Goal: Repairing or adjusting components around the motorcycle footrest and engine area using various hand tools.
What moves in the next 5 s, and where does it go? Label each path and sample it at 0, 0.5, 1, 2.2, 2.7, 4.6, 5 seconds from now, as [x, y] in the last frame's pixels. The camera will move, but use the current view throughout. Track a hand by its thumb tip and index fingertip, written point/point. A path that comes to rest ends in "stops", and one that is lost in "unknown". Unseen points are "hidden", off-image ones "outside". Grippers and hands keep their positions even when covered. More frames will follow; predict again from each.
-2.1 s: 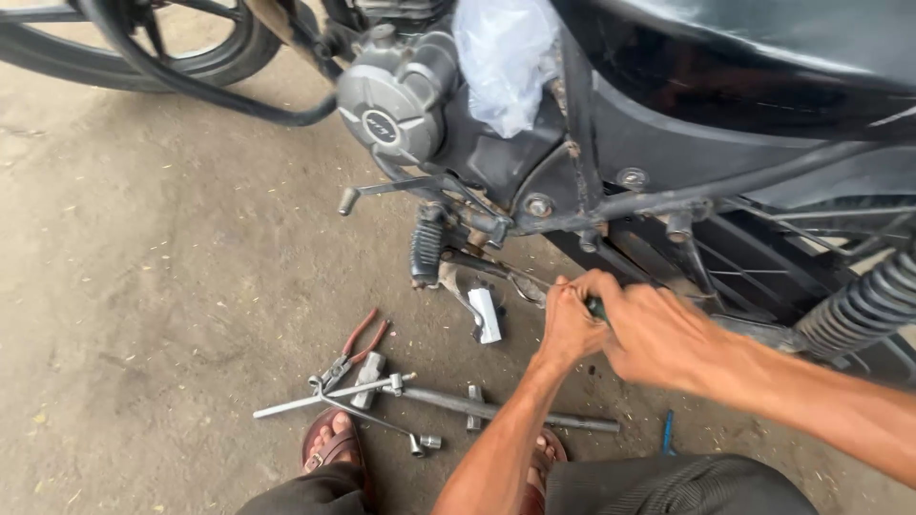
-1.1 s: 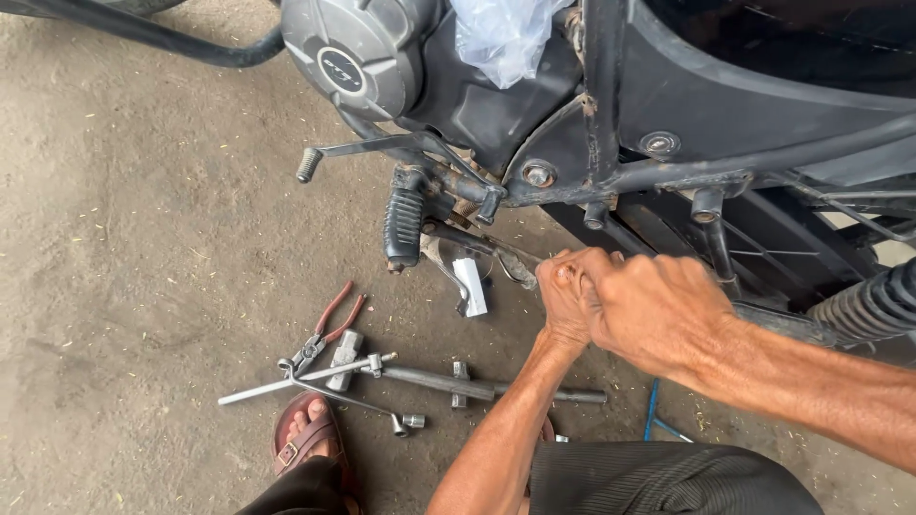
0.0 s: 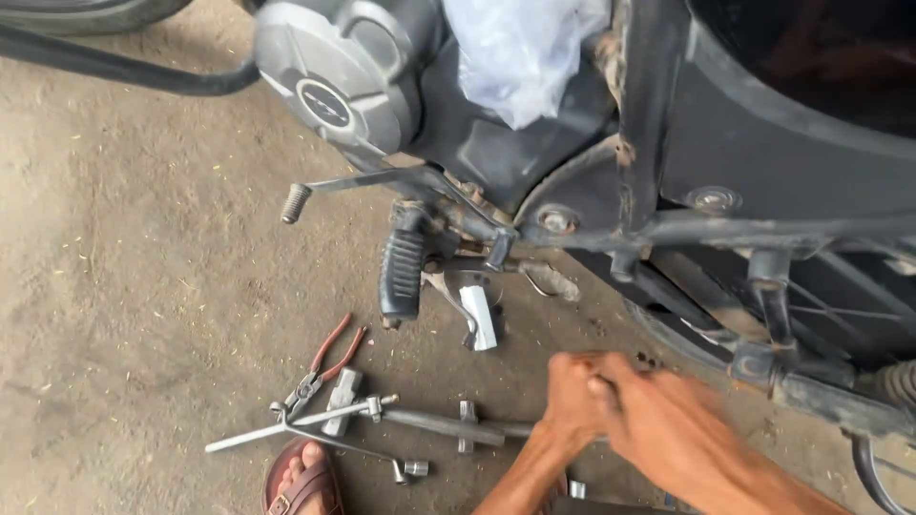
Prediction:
green-handled long screwdriver: hidden [626, 324] [607, 308] [599, 329] [592, 324] [603, 285] [602, 298]
left hand: [629, 397]/[616, 386] [744, 390]/[723, 366] [707, 339]/[696, 328] [712, 359]/[669, 368] [684, 384]/[668, 360] [707, 353]/[696, 304] [698, 348]/[695, 307]
right hand: [600, 392]/[614, 381] [731, 415]/[717, 368] [746, 371]/[711, 346] [698, 419]/[681, 365] [666, 404]/[682, 376] unknown

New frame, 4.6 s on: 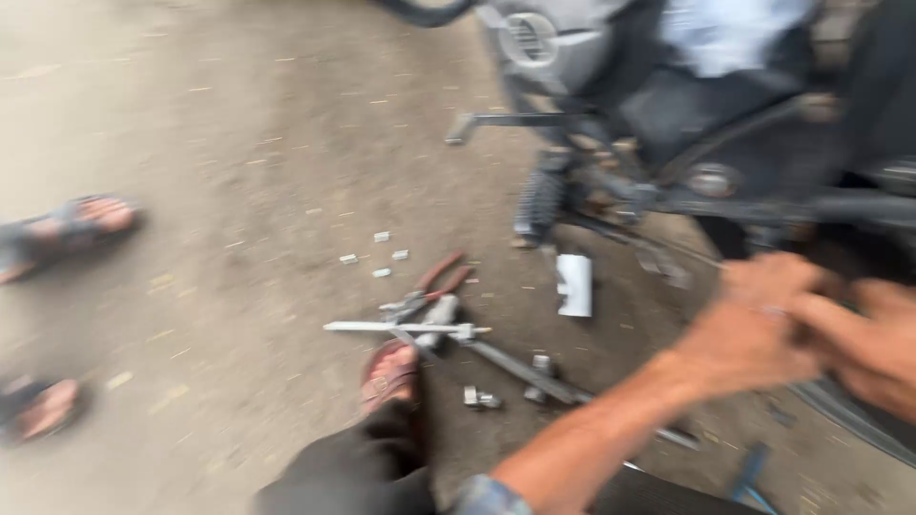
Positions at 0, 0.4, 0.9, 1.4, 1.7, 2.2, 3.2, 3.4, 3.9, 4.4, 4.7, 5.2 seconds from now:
green-handled long screwdriver: [716, 265] [715, 270] [717, 276] [733, 277] [723, 278] [694, 259] [669, 259] [671, 274] [676, 287] [679, 296] [674, 286] [700, 286]
motorcycle side stand: [625, 240] [625, 240] [625, 240] [625, 240] [625, 240] [625, 240] [605, 259] [600, 261] [596, 259] [593, 263] [589, 256] [618, 235]
left hand: [821, 348]/[819, 296] [813, 338]/[820, 293] [825, 338]/[830, 303] [853, 343]/[844, 299] [864, 324]/[814, 312] [839, 308]/[807, 278] [799, 273]/[766, 270] [797, 279]/[757, 285] [788, 355]/[773, 320] [781, 372]/[760, 333] [766, 355]/[753, 325] [773, 392]/[773, 349]

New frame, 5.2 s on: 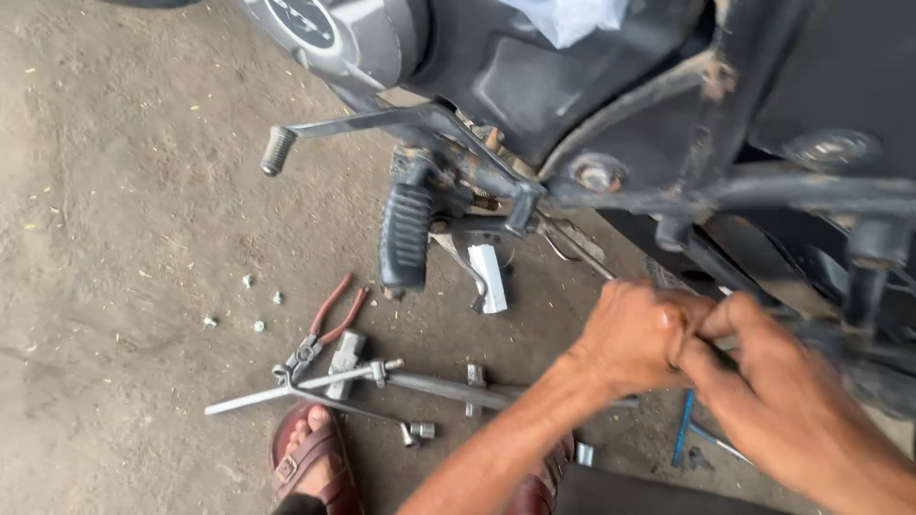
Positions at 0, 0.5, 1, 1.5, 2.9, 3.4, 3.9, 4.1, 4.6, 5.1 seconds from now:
green-handled long screwdriver: [607, 275] [651, 267] [640, 263] [625, 275] [614, 287] [612, 285] [596, 286] [594, 288] [549, 307] [567, 290]
motorcycle side stand: [515, 226] [515, 226] [515, 226] [515, 226] [506, 244] [502, 247] [503, 257] [502, 256] [497, 254] [496, 267]
left hand: [696, 383]/[689, 335] [793, 326]/[770, 307] [803, 330]/[766, 289] [785, 336]/[739, 313] [726, 375]/[722, 335] [734, 365]/[726, 323] [734, 345]/[715, 305] [731, 352]/[722, 298] [689, 322]/[658, 302] [690, 313]/[685, 305]
right hand: [675, 344]/[700, 343] [766, 346]/[767, 300] [781, 344]/[772, 303] [729, 363]/[737, 324] [715, 349]/[731, 349] [713, 337]/[742, 344] [702, 342]/[746, 316] [692, 372]/[712, 321] [638, 407]/[660, 433] [757, 326]/[737, 397]

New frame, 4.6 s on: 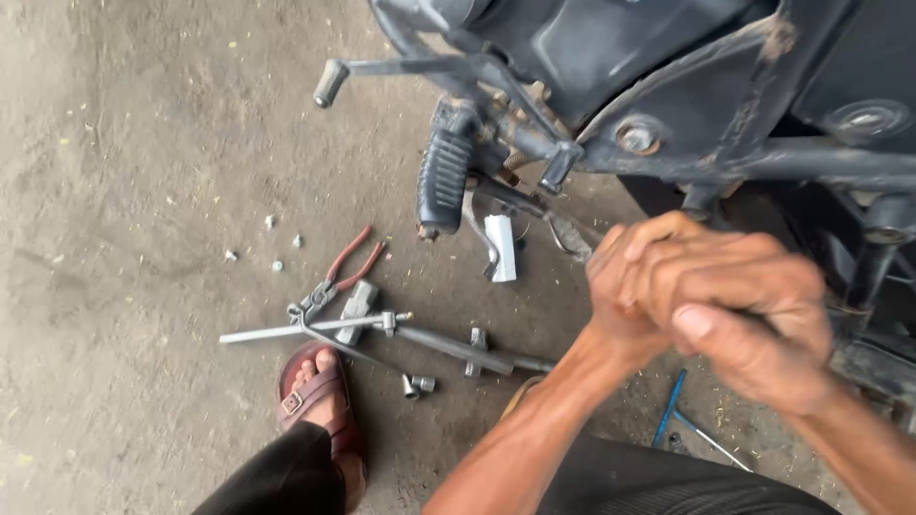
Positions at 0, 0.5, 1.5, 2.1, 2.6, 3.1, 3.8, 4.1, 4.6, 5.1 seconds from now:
green-handled long screwdriver: [584, 249] [597, 244] [585, 250] [608, 254] [627, 256] [617, 272] [610, 284] [601, 271] [599, 286] [548, 340]
motorcycle side stand: [530, 206] [524, 225] [505, 234] [518, 226] [548, 199] [548, 199] [548, 199] [548, 199] [548, 199] [559, 194]
left hand: [715, 282]/[687, 259] [713, 279]/[709, 271] [688, 276]/[691, 265] [647, 283]/[647, 273] [702, 336]/[704, 325] [602, 380]/[599, 294] [584, 250]/[588, 251] [584, 245]/[583, 242] [580, 241]/[576, 248] [629, 217]/[613, 221]
right hand: [681, 322]/[692, 358] [793, 272]/[763, 343] [787, 256]/[749, 308] [734, 272]/[697, 306] [756, 374]/[747, 370] unknown

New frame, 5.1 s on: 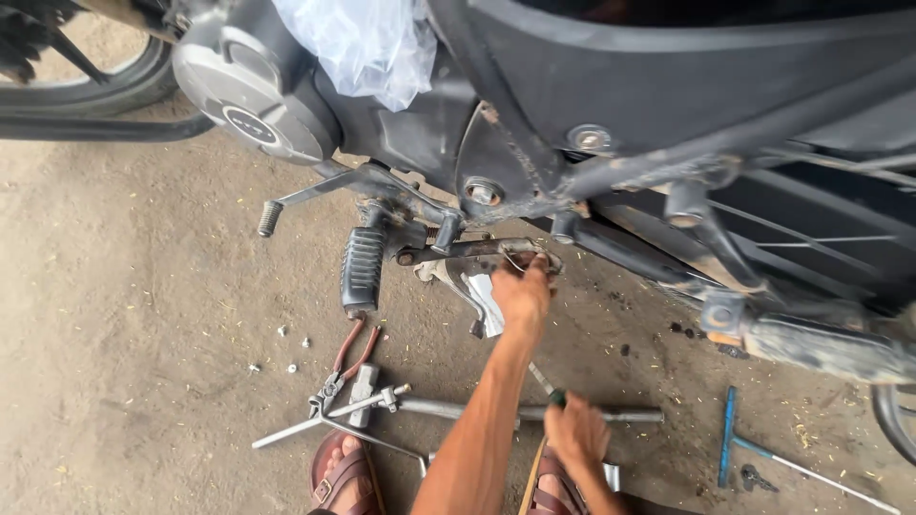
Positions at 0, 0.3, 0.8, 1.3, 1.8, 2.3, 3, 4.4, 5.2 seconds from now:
green-handled long screwdriver: [538, 376] [533, 396] [567, 347] [556, 310] [560, 308] [564, 304] [578, 309] [573, 287] [569, 310]
motorcycle side stand: [477, 249] [464, 261] [453, 272] [448, 272] [452, 283] [459, 265] [469, 265] [466, 256] [462, 261]
left hand: [547, 251]/[542, 256] [514, 294]/[503, 291] [507, 314]/[487, 295] [503, 315]/[478, 296] [478, 311]/[490, 308] [524, 301]/[521, 296] [537, 276]/[515, 270] [531, 241]/[513, 247] [515, 248]/[519, 250]
right hand: [559, 399]/[562, 413] [545, 430]/[546, 444] [598, 392]/[607, 391] [610, 348]/[609, 323] [600, 331]/[597, 316] [611, 338]/[629, 334] [630, 350]/[617, 339] [606, 324]/[593, 298] [619, 378]/[610, 321]

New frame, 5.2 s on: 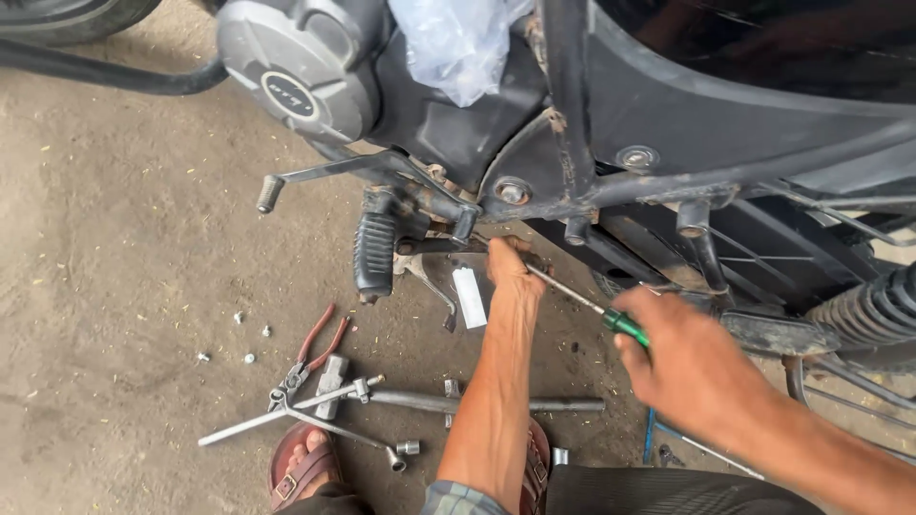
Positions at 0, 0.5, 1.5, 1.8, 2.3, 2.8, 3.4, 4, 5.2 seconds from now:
green-handled long screwdriver: [572, 295] [554, 277] [535, 304] [560, 313] [577, 337] [641, 341] [561, 357] [536, 362] [536, 362]
motorcycle side stand: [465, 246] [458, 245] [503, 244] stops
offset ring spanner: [339, 431] [339, 431] [339, 431] [339, 431] [339, 431] [339, 431] [339, 431] [339, 431] [481, 373]
left hand: [516, 238]/[517, 241] [508, 225]/[510, 234] [372, 298]/[432, 281] [331, 298]/[382, 293] [345, 298]/[384, 275] [415, 329]/[432, 306] [382, 293]/[402, 289] [419, 258]/[436, 252] [419, 246]/[425, 239]
right hand: [630, 349]/[622, 302] [593, 316]/[592, 299] [326, 344]/[362, 381] [328, 336]/[356, 371] [369, 321]/[381, 342] [378, 366]/[382, 352] [444, 501]/[468, 502] [466, 441]/[480, 429] [489, 417]/[472, 386]

